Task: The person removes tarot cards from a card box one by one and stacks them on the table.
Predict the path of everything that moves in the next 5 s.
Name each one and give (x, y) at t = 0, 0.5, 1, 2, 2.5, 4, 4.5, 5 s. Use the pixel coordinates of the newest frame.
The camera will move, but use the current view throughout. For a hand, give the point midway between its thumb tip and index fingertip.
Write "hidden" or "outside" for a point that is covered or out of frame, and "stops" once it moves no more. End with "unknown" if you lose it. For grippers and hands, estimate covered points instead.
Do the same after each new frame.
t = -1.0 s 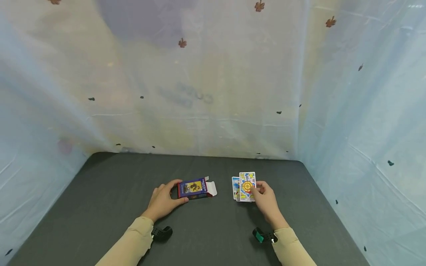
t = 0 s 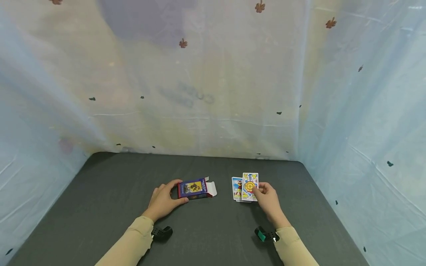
tarot card with yellow wheel design: (250, 187) (242, 186) stops
right hand: (251, 188) (243, 187) (246, 190) (245, 190) (245, 191) (205, 190) stops

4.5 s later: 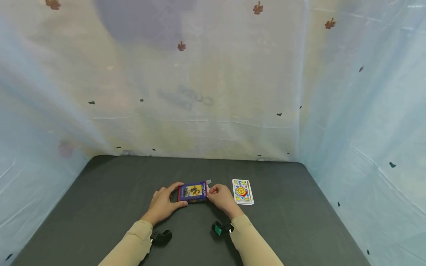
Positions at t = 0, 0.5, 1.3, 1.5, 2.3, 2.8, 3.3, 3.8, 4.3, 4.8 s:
tarot card with red and green design: hidden hidden (213, 189) (215, 191) (218, 194) (221, 194) (225, 192) (229, 192) (231, 191) (233, 188)
right hand: (205, 196) (204, 196) (218, 191) (219, 191) (217, 193) (221, 194) (227, 192) (231, 192) (233, 193) (235, 190)

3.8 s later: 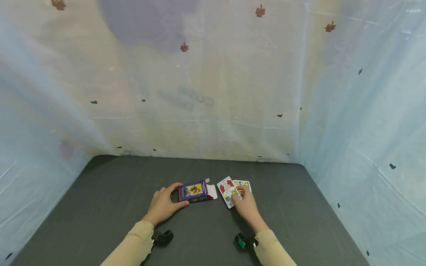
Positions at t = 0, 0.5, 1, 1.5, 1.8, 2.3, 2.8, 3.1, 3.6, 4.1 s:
tarot card with red and green design: (230, 192) (231, 192) (233, 189) (242, 188) (243, 189) (244, 192) stops
right hand: (232, 193) (233, 193) (235, 190) (244, 190) (246, 191) (248, 194) (247, 192) (242, 188) (242, 189) (239, 184)

